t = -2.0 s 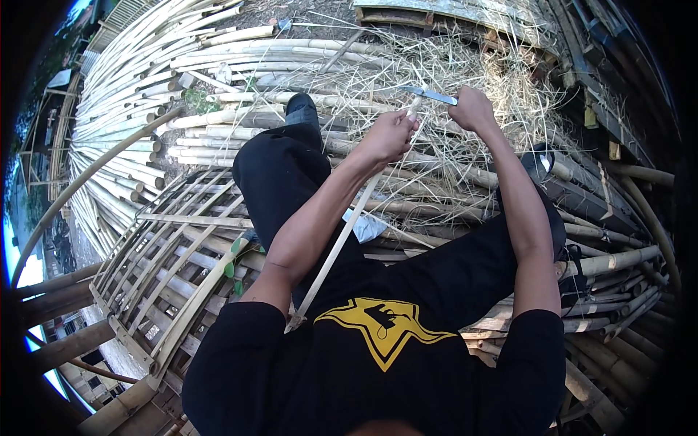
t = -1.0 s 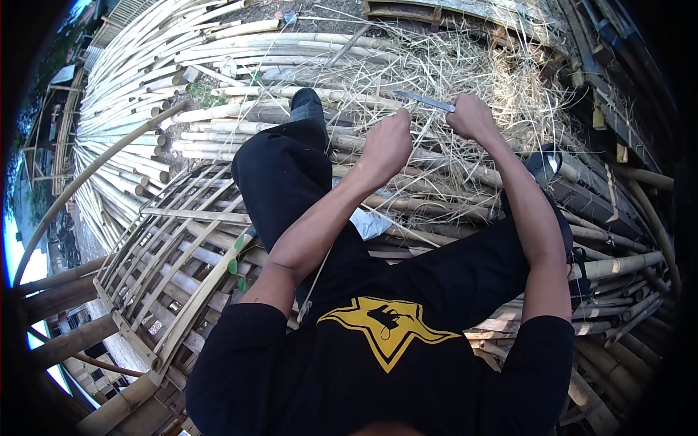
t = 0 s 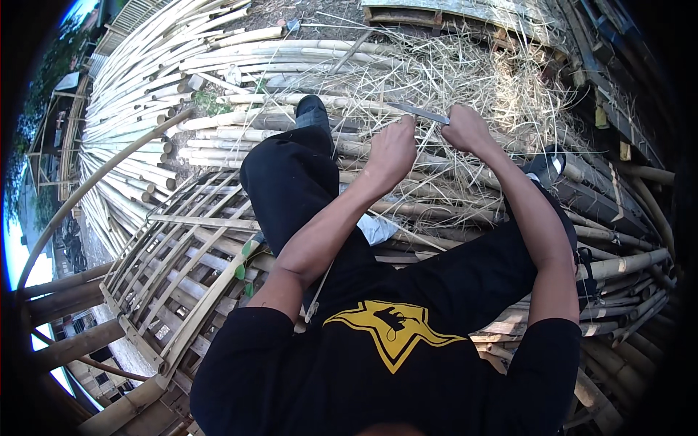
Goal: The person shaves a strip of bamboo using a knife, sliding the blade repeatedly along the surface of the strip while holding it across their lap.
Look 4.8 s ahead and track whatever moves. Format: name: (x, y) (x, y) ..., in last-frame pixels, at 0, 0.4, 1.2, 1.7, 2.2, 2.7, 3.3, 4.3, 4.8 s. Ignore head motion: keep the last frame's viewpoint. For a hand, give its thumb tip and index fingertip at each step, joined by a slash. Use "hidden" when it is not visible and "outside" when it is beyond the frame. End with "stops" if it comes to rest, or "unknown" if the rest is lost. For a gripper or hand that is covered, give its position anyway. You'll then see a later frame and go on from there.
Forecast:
steel knife with black handle: (430, 116) (489, 81) (496, 87) (433, 103) (476, 82) (443, 98) (430, 105) (483, 75) (436, 110)
long thin bamboo strip: (329, 267) (367, 189) (377, 196) (377, 194) (374, 192) (378, 195) (422, 115) (406, 102) (313, 286)
left hand: (406, 132)/(405, 131) (408, 104)/(408, 121) (416, 112)/(418, 131) (422, 110)/(427, 122) (420, 107)/(426, 123) (426, 114)/(429, 127) (421, 123)/(412, 130) (400, 118)/(392, 127) (406, 132)/(402, 132)
right hand: (452, 126)/(459, 128) (493, 96)/(502, 108) (486, 98)/(489, 105) (441, 116)/(451, 127) (476, 96)/(484, 109) (465, 106)/(470, 116) (451, 125)/(457, 130) (487, 94)/(493, 102) (456, 124)/(464, 126)

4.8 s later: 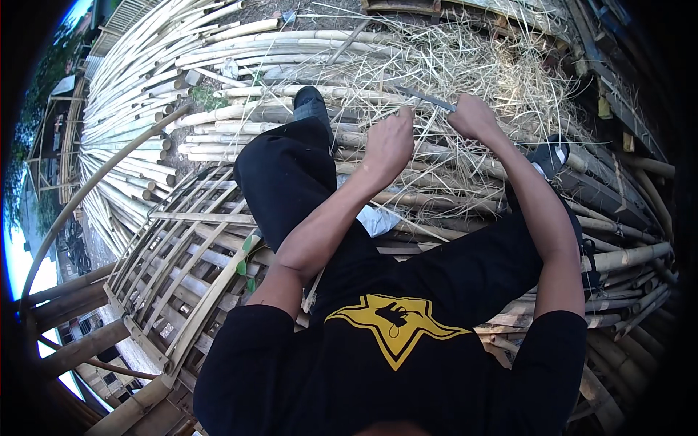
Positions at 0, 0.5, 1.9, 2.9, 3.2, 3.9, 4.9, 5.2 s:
long thin bamboo strip: (314, 283) (356, 212) (379, 186) (372, 195) (375, 192) (358, 218) (384, 180) (371, 209)
left hand: (405, 124)/(402, 125) (415, 107)/(409, 118) (427, 105)/(427, 124) (430, 115)/(425, 135) (425, 113)/(421, 134) (427, 116)/(419, 129) (431, 105)/(434, 113) (430, 109)/(428, 106)
right hand: (457, 115)/(465, 118) (452, 108)/(461, 114) (448, 111)/(457, 121) (461, 111)/(468, 115) (464, 105)/(470, 107) (450, 117)/(460, 120) (438, 103)/(456, 117) (447, 112)/(459, 120)

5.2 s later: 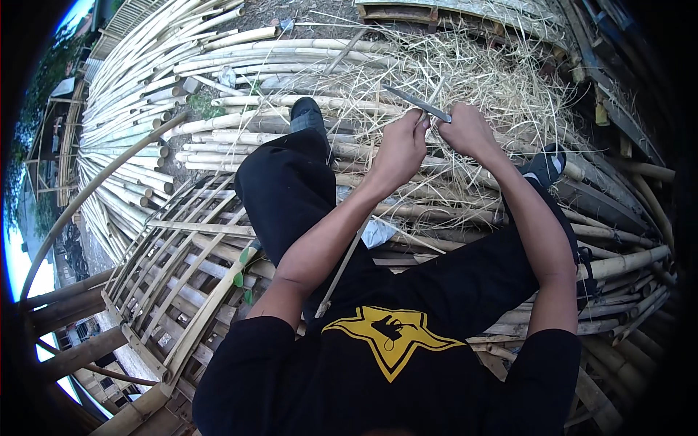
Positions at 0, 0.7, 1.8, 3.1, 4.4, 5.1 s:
steel knife with black handle: (429, 108) (440, 97) (432, 103) (481, 78) (454, 88) (435, 120)
long thin bamboo strip: (365, 222) (359, 225) (384, 192) (405, 187) (373, 204) (427, 122)
left hand: (425, 122)/(423, 118) (424, 118)/(420, 119) (424, 111)/(430, 123) (446, 129)/(445, 146) (426, 116)/(427, 142) (423, 131)/(419, 138)
right hand: (442, 123)/(454, 131) (459, 109)/(467, 110) (451, 119)/(459, 126) (458, 74)/(469, 90) (451, 102)/(472, 121) (459, 134)/(468, 135)

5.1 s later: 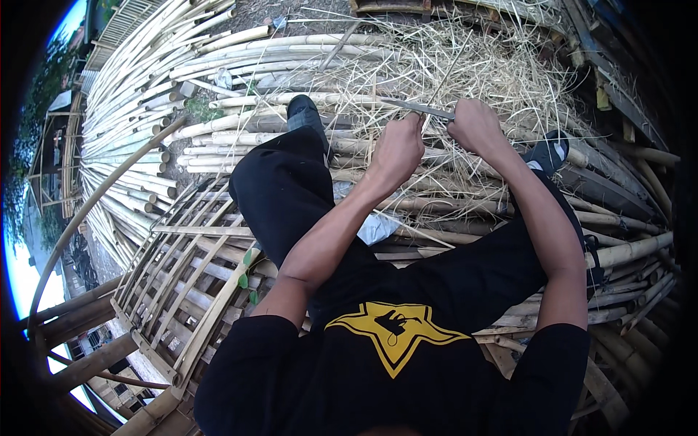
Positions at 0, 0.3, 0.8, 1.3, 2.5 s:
steel knife with black handle: (432, 111) (455, 87) (495, 65) (490, 67) (470, 40)
left hand: (420, 123)/(416, 130) (416, 118)/(410, 127) (421, 124)/(416, 132) (429, 126)/(421, 133) (439, 105)/(444, 115)
right hand: (457, 124)/(467, 124) (478, 95)/(487, 94) (514, 76)/(520, 77) (508, 76)/(513, 78) (449, 49)/(454, 67)

